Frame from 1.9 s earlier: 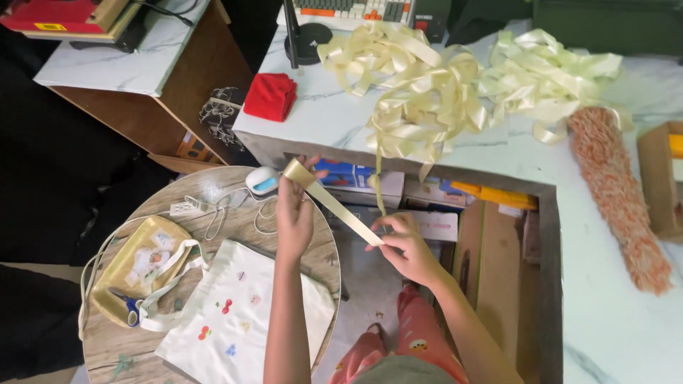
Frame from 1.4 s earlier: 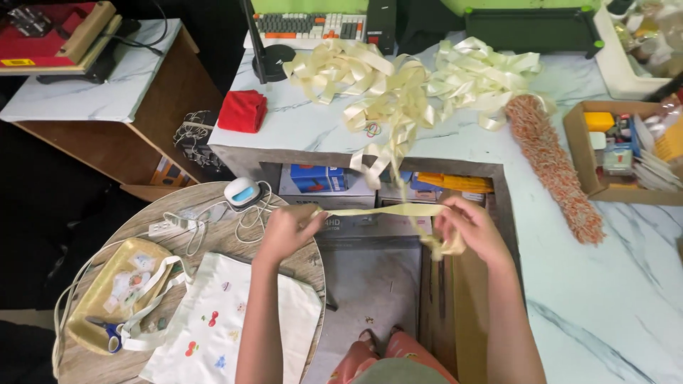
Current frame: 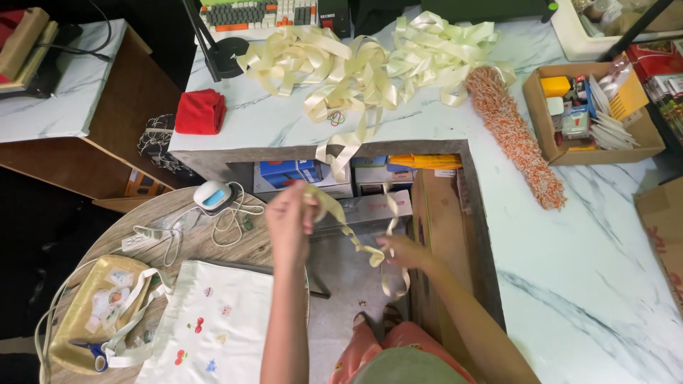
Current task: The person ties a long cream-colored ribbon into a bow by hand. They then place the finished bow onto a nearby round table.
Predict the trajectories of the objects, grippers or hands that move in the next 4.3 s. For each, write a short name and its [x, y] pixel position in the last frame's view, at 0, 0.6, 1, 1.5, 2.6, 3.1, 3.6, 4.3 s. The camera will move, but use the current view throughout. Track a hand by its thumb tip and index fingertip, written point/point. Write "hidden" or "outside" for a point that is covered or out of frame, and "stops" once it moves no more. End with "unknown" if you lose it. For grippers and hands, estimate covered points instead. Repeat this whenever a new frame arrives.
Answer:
long cream satin ribbon: [339, 213] [357, 193] [349, 185] [346, 171] [405, 161] [372, 182] [371, 177] [364, 188]
left hand: [299, 185]/[312, 204] [345, 177]/[354, 197] [287, 148]/[306, 171] [293, 138]/[315, 160] [366, 182]/[363, 166] [356, 162]/[369, 176] [360, 167]/[371, 179] [340, 181]/[345, 200]
right hand: [386, 262]/[378, 241] [384, 197]/[371, 192] [391, 213]/[376, 214] [377, 213]/[368, 178] [425, 173]/[410, 175] [375, 191]/[366, 169] [380, 192]/[375, 170] [374, 213]/[380, 179]

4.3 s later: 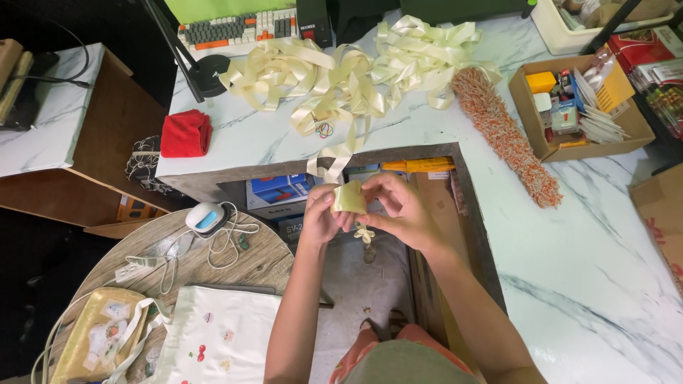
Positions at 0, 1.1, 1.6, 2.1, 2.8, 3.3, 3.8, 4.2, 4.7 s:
long cream satin ribbon: [351, 198] [363, 202] [363, 212] [350, 184] [362, 195] [331, 188] [339, 197] [342, 182] [330, 189]
left hand: [328, 193]/[334, 211] [355, 197]/[364, 213] [367, 193]/[373, 210] [327, 183]/[342, 153] [341, 192]/[337, 179] [253, 163]/[268, 172] [287, 180]/[296, 189] [337, 179]/[327, 188] [273, 138]/[263, 155]
right hand: [363, 223]/[366, 189] [380, 209]/[370, 189] [369, 222]/[355, 180] [371, 213]/[357, 211] [394, 212]/[383, 214] [394, 210]/[390, 203] [391, 193]/[397, 176] [348, 190]/[340, 176] [370, 233]/[358, 228]

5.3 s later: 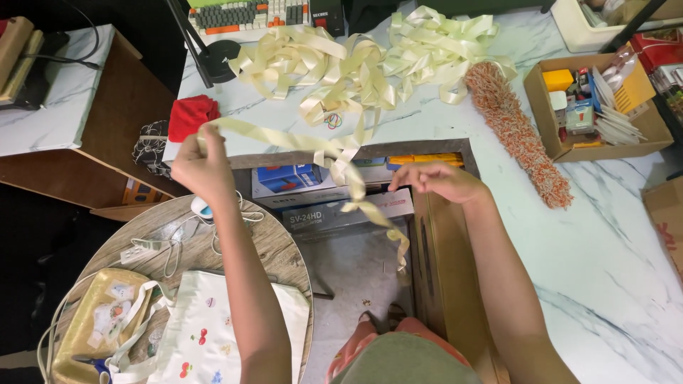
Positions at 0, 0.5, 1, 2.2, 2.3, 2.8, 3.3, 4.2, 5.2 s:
long cream satin ribbon: [320, 147] [356, 175] [318, 193] [350, 188] [341, 192] [354, 205] [349, 188] [361, 186] [335, 188]
left hand: [210, 123]/[223, 136] [344, 155]/[332, 164] [250, 130]/[248, 155] [308, 172]/[297, 180] [326, 179]/[317, 184] [348, 204]/[339, 219] [317, 176]/[316, 196] [343, 198]/[340, 180] [306, 169]/[321, 159]
right hand: [417, 190]/[426, 190] [352, 182]/[349, 161] [370, 208]/[360, 198] [370, 172]/[379, 147] [347, 191]/[350, 153] [360, 207]/[355, 208] [384, 199]/[369, 184] [381, 197]/[374, 197] [356, 216]/[350, 219]

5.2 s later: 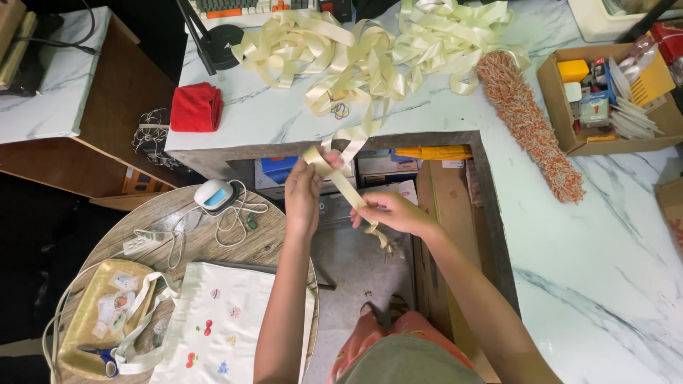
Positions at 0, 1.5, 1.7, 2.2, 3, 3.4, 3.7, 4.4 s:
long cream satin ribbon: [339, 181] [352, 185] [339, 185] [370, 168] [351, 170] [340, 190] [345, 182] [343, 192]
left hand: [310, 162]/[326, 152] [331, 170]/[342, 183] [315, 172]/[323, 152] [345, 190]/[351, 200] [258, 178]/[271, 184] [324, 176]/[337, 186] [319, 172]/[332, 184] [329, 173]/[345, 182]
right hand: [361, 211]/[354, 213] [364, 200]/[359, 200] [368, 221]/[361, 225] [405, 156]/[400, 163] [427, 155]/[417, 163] [354, 202]/[348, 174] [364, 198]/[352, 187] [351, 204]/[342, 162]

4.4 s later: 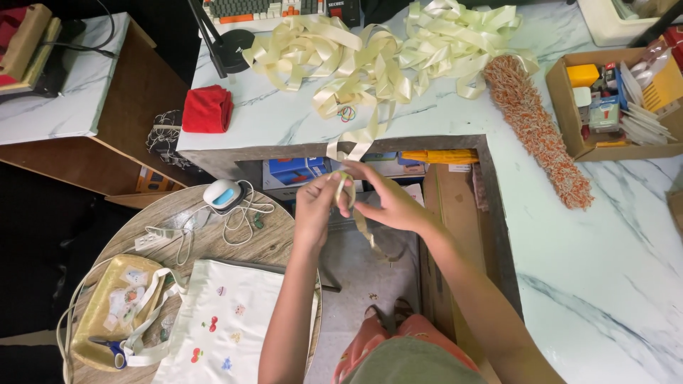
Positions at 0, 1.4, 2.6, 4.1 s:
long cream satin ribbon: [347, 192] [361, 193] stops
left hand: [333, 173]/[349, 182] [350, 183]/[361, 195] [355, 188]/[366, 197] [337, 184]/[347, 177]
right hand: [355, 205]/[346, 163] [369, 196]/[364, 193] [367, 208]/[356, 175] [364, 208]/[358, 177]

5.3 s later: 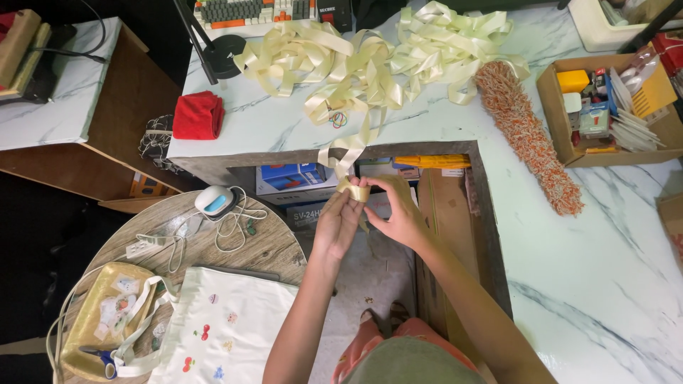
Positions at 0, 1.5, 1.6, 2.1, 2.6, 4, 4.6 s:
long cream satin ribbon: [356, 193] [365, 201] [360, 198] [365, 193] [361, 202] [356, 205] [381, 206]
left hand: [344, 189]/[356, 179] [354, 195]/[370, 204] [345, 190]/[364, 200] [350, 206]/[349, 186] [357, 199]/[367, 206] [353, 203]/[362, 211] [362, 217]/[368, 207]
right hand: [366, 208]/[369, 180] [373, 198]/[366, 192] [373, 196]/[369, 193] [392, 200]/[379, 204] [369, 216]/[358, 186] [360, 219]/[358, 211] [404, 183]/[385, 187]

